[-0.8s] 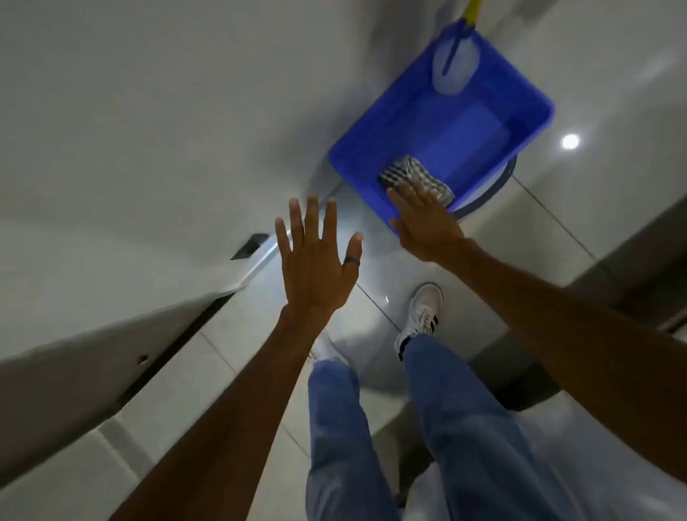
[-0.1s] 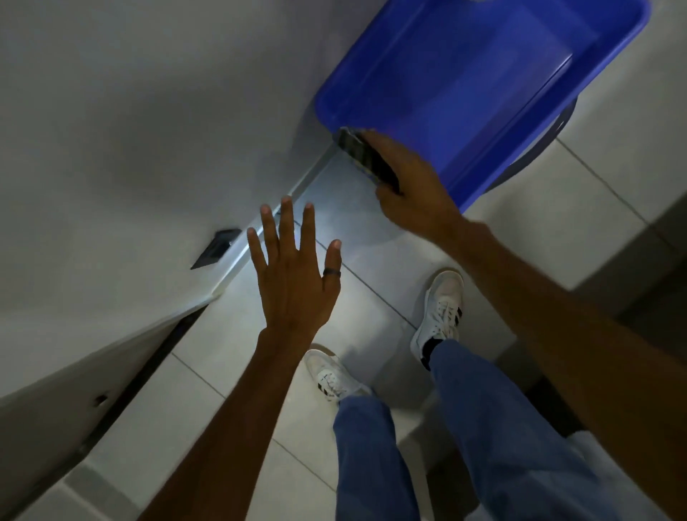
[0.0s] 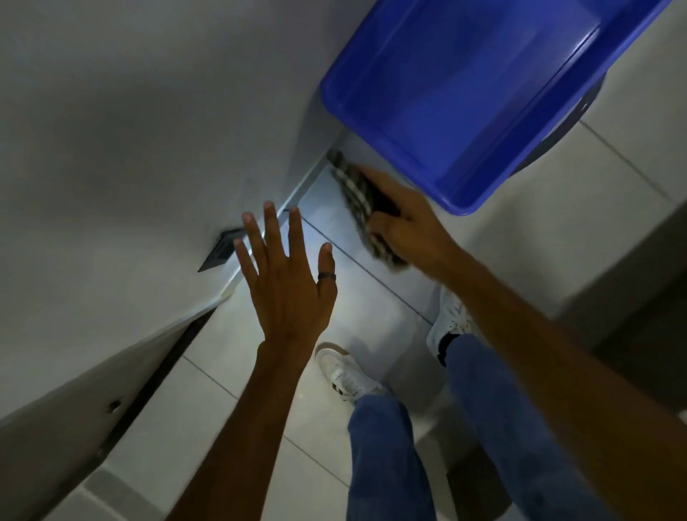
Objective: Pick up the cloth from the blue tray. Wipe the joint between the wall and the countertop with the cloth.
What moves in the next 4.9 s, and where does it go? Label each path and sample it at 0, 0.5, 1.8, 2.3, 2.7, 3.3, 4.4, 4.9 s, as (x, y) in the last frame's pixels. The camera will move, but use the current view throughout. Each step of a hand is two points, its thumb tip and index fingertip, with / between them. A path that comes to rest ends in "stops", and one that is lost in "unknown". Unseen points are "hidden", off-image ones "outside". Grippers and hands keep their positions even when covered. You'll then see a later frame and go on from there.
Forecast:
black and white checkered cloth: (363, 208) (337, 230) (367, 111) (306, 195) (364, 111) (309, 186) (305, 185) (307, 219)
left hand: (325, 241)/(285, 203) (327, 213)/(307, 175) (290, 180)/(303, 151) (291, 181)/(301, 149) (292, 179)/(301, 148) (293, 204)/(300, 168) (209, 276)/(213, 256) (271, 268)/(272, 248)
right hand: (372, 214)/(358, 170) (340, 229)/(338, 212) (344, 127)/(360, 118) (282, 204)/(309, 189) (340, 124)/(360, 117) (287, 199)/(312, 184) (286, 199)/(308, 186) unknown

